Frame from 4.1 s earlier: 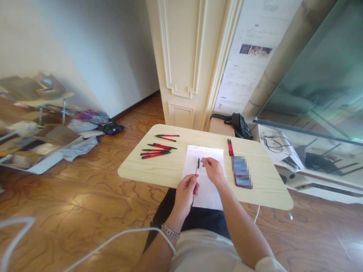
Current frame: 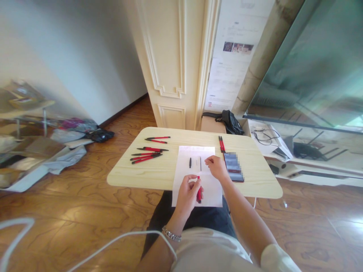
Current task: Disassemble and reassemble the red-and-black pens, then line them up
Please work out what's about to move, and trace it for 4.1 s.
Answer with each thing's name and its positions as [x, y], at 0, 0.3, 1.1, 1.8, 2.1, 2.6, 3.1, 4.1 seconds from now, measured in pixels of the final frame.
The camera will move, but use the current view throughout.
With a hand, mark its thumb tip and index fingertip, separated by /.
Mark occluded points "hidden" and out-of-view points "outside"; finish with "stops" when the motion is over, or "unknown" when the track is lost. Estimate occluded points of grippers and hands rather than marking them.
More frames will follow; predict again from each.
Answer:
red pen barrel: [199, 192] [197, 189] [203, 183] [211, 163] [211, 165] [211, 165] [211, 165] [197, 175]
left hand: [200, 180]/[198, 178] [198, 179]/[196, 175] [200, 177]/[200, 174] [192, 179]/[194, 175] [193, 182]/[194, 179] [196, 181]/[197, 178] [196, 182]/[196, 180] [197, 178]/[200, 180]
right hand: [206, 161]/[205, 163] [205, 161]/[205, 163] [203, 179]/[203, 178] [211, 163]/[212, 164] [217, 170]/[215, 172] [217, 166]/[215, 166] [209, 159]/[212, 161] [200, 174]/[197, 174]

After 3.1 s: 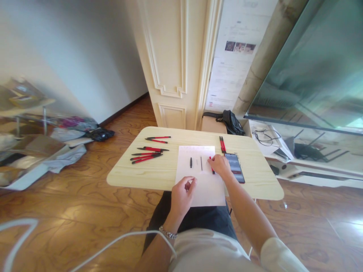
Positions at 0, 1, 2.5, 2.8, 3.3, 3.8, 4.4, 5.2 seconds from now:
red pen barrel: [212, 165] [197, 175] [198, 176] [198, 177] [198, 178] [195, 176] [192, 176] [197, 176]
right hand: [209, 159]/[213, 162] [201, 174]/[198, 174] [201, 168]/[199, 166] [203, 169]/[201, 167] [201, 172]/[198, 171] [203, 161]/[203, 161] [203, 158]/[202, 157] [203, 164]/[202, 163]

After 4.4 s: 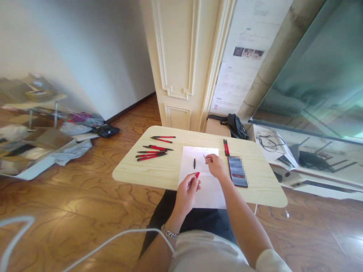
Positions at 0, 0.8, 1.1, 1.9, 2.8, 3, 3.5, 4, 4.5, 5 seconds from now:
thin pen ink refill: [205, 159] [207, 165] [206, 168] [201, 167] [202, 167] [203, 167] [204, 168] [204, 168] [203, 169] [202, 172]
small metal pen spring: hidden hidden hidden hidden [206, 157] [206, 158] [206, 159] [206, 159] [205, 162] [203, 169]
right hand: [207, 160]/[205, 158] [207, 165]/[207, 164] [205, 169]/[203, 170] [204, 164]/[203, 163] [209, 156]/[207, 154] [210, 155]/[208, 154] [210, 156]/[208, 155] [210, 156]/[208, 155] [206, 162]/[204, 160] [203, 167]/[202, 169]

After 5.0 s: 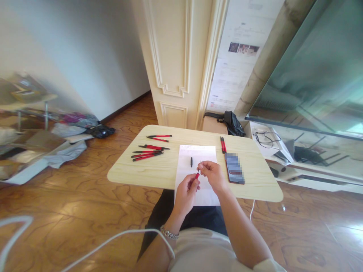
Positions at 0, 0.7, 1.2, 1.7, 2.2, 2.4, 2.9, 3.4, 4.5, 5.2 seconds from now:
black pen grip tip: [191, 162] [191, 164] [203, 154] [204, 154] [204, 155] [204, 155] [205, 156] [205, 157] [202, 170] [200, 168]
right hand: [200, 166]/[198, 167] [191, 159]/[194, 160] [204, 151]/[203, 149] [208, 150]/[206, 149] [208, 151]/[207, 148] [208, 151]/[207, 148] [208, 151]/[207, 149] [209, 152]/[208, 150] [204, 165]/[202, 163] [199, 169]/[198, 168]

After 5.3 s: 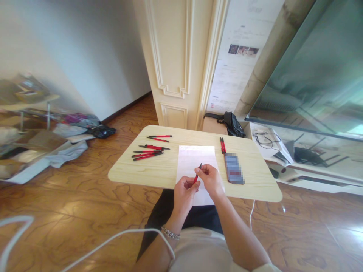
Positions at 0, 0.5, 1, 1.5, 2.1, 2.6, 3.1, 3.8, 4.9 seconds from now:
red pen barrel: [195, 181] [197, 188] [197, 188] [197, 189] [198, 189] [198, 189] [198, 189] [191, 173] [228, 167]
black pen grip tip: [200, 168] [201, 168] [201, 170] [201, 172] [201, 172] [201, 175] [200, 175] hidden hidden
left hand: [200, 181]/[197, 182] [201, 180]/[201, 181] [202, 182]/[202, 182] [201, 182]/[203, 182] [201, 182]/[203, 182] [202, 183]/[203, 183] [202, 183]/[203, 183] [192, 173]/[191, 171] [200, 181]/[199, 177]
right hand: [197, 169]/[199, 171] [204, 164]/[199, 164] [204, 165]/[200, 165] [203, 166]/[200, 169] [204, 167]/[200, 168] [202, 168]/[199, 169] [202, 168]/[198, 170] [201, 173]/[199, 169] [238, 158]/[230, 167]

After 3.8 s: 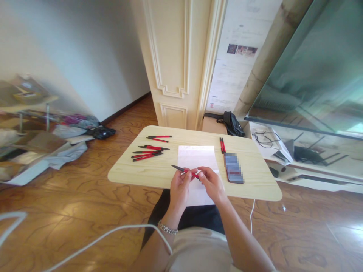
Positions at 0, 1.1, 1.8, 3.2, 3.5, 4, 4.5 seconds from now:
red pen barrel: [191, 173] [228, 167] [226, 164] [212, 152] [221, 150] [224, 159] [226, 155]
left hand: [192, 173]/[191, 171] [200, 181]/[199, 177] [199, 163]/[201, 160] [200, 166]/[200, 159] [199, 165]/[199, 158] [200, 162]/[199, 156] [206, 174]/[207, 172]
right hand: [200, 173]/[199, 169] [238, 157]/[229, 167] [232, 151]/[224, 157] [206, 152]/[205, 154] [213, 149]/[211, 151] [234, 150]/[222, 162] [233, 148]/[226, 147]

